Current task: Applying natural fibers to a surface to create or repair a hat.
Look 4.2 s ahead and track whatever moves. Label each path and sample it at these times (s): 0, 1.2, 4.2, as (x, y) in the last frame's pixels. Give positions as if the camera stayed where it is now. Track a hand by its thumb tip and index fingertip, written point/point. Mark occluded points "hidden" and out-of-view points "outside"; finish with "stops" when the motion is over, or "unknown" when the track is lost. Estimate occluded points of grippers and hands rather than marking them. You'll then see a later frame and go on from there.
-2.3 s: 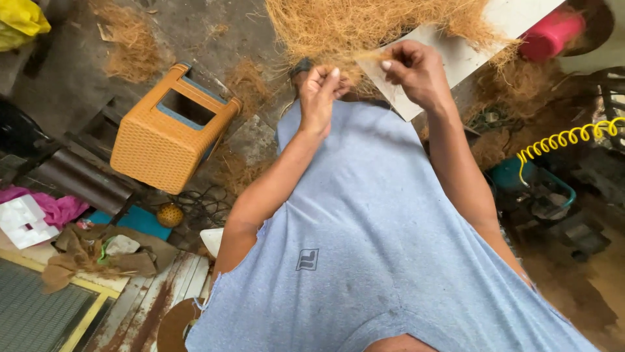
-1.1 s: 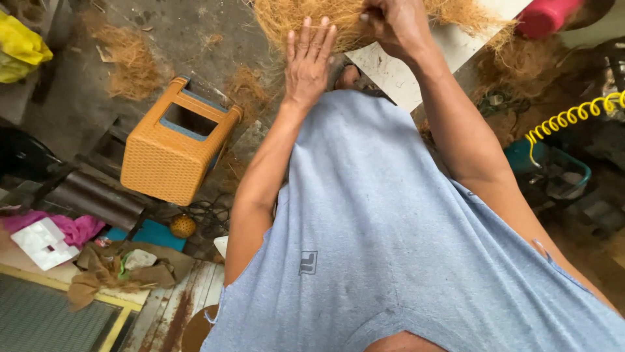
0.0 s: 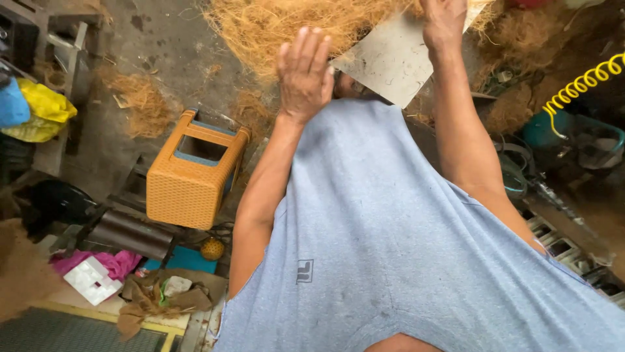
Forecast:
coconut fiber hat: (288, 22) outside outside
left hand: (330, 63)/(324, 38) (403, 37)/outside (265, 6)/outside

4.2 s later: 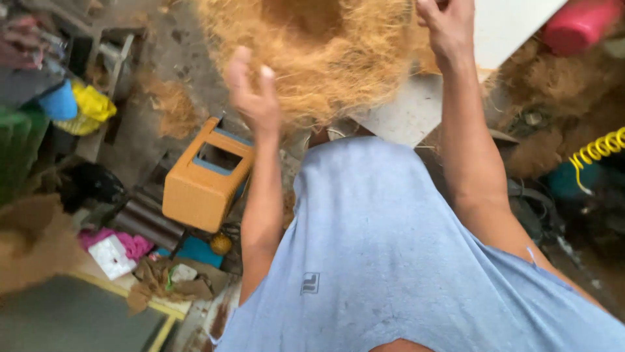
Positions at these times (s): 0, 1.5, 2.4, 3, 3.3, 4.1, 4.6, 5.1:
coconut fiber hat: (308, 41) (293, 56) (307, 53) (300, 54) stops
tuft of coconut fiber: hidden hidden hidden hidden hidden hidden (472, 93) (548, 116)
loose pile of coconut fiber: hidden hidden hidden hidden hidden (432, 60) (444, 49) (432, 85)
left hand: (266, 68)/(250, 48) (208, 74)/(214, 76) (242, 86)/(238, 94) (372, 80)/(358, 86) (375, 60)/(372, 75) (434, 118)/(458, 102) (429, 84)/(457, 59) (455, 122)/(475, 82)

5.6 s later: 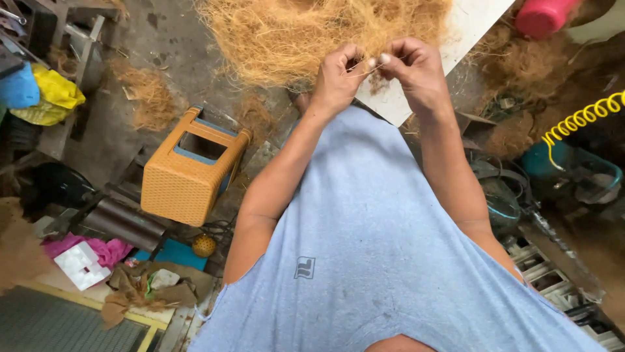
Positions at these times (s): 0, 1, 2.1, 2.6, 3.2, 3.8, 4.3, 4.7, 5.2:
tuft of coconut fiber: (373, 41) (343, 32) (356, 36) (358, 34) (357, 34) hidden hidden hidden hidden
left hand: (372, 57)/(349, 70) (347, 42)/(339, 24) (348, 43)/(350, 25) (348, 25)/(349, 13) (339, 18)/(339, 24) (331, 11)/(332, 16) outside (262, 35)/(252, 35) (354, 78)/(357, 64)
right hand: (380, 56)/(384, 58) (363, 29)/(365, 37) (369, 27)/(377, 27) (368, 25)/(371, 28) (372, 26)/(371, 26) (326, 56)/(342, 17) (327, 58)/(342, 20) (329, 40)/outside (359, 90)/(359, 65)

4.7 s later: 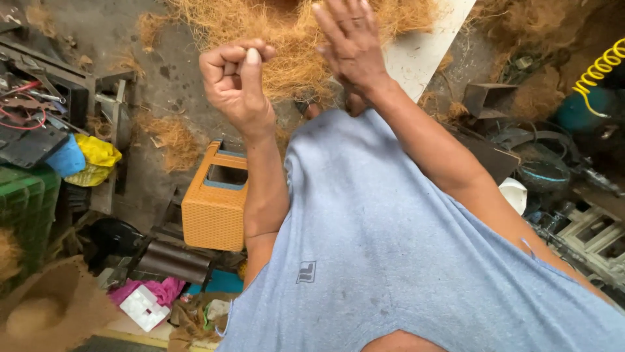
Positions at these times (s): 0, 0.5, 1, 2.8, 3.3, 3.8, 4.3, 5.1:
coconut fiber hat: (273, 34) (273, 34) (273, 34) (273, 34) (273, 34) (273, 34) (291, 47) (275, 66)
tuft of coconut fiber: hidden hidden hidden hidden outside outside outside (313, 58)
loose pile of coconut fiber: (408, 14) (408, 14) (408, 14) outside outside stops
left hand: (250, 53)/(241, 55) (348, 72)/(348, 58) (427, 51)/(439, 12) outside outside (393, 54)/(397, 56) (313, 77)/(312, 77) (320, 78)/(310, 66)
right hand: (318, 44)/(316, 5) (355, 82)/(350, 60) outside unknown

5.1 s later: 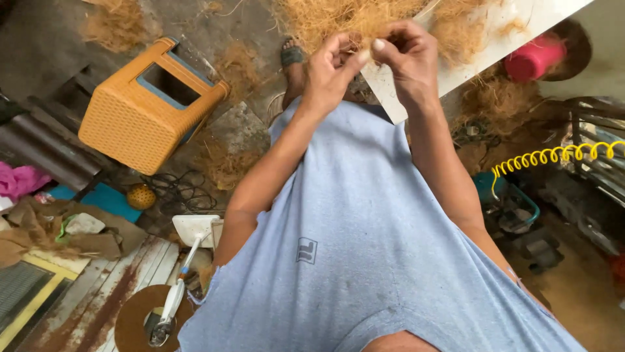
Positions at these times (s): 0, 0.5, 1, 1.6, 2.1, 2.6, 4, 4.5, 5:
coconut fiber hat: (342, 14) (342, 14) (342, 14) (342, 14) (342, 14) (342, 14) outside outside outside
tuft of coconut fiber: (369, 31) (342, 25) (367, 11) (334, 10) (305, 10) outside hidden hidden hidden
left hand: (365, 57)/(356, 37) (336, 33)/(326, 25) (357, 64)/(358, 30) (353, 64)/(344, 23) (270, 3)/outside outside outside (309, 6)/outside outside
right hand: (374, 42)/(381, 40) (350, 21)/(359, 19) (366, 5)/(373, 2) outside outside outside unknown

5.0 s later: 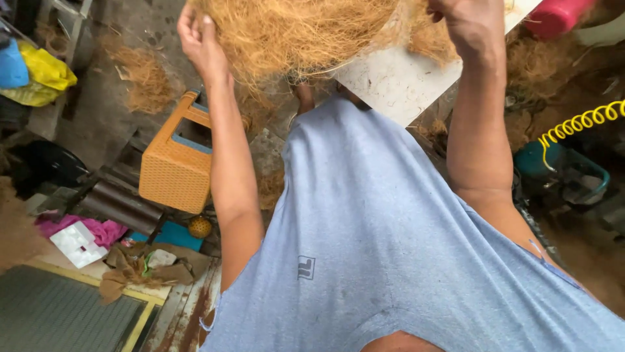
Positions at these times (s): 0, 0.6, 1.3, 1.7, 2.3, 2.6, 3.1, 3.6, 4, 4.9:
coconut fiber hat: (298, 27) (295, 25) outside stops
tuft of coconut fiber: hidden hidden hidden (452, 44) (531, 31) (480, 28) (494, 33) (488, 28) (560, 31) (541, 21)
left hand: (205, 23)/(184, 7) (300, 59)/(274, 28) (420, 50)/(450, 18) (412, 38)/(437, 10) (505, 37)/(506, 4) (469, 21)/(460, 15) (475, 21)/(459, 13) (478, 33)/(472, 7) (422, 62)/(428, 42) (397, 101)/(411, 83)
right hand: outside (382, 14)/(387, 26) (454, 37)/(459, 18) (471, 49)/(467, 57) (555, 27)/(554, 25) (536, 14)/(523, 19) (509, 22)/(516, 26) (499, 35)/(502, 19) (552, 29)/(575, 20) (545, 17)/(548, 25)

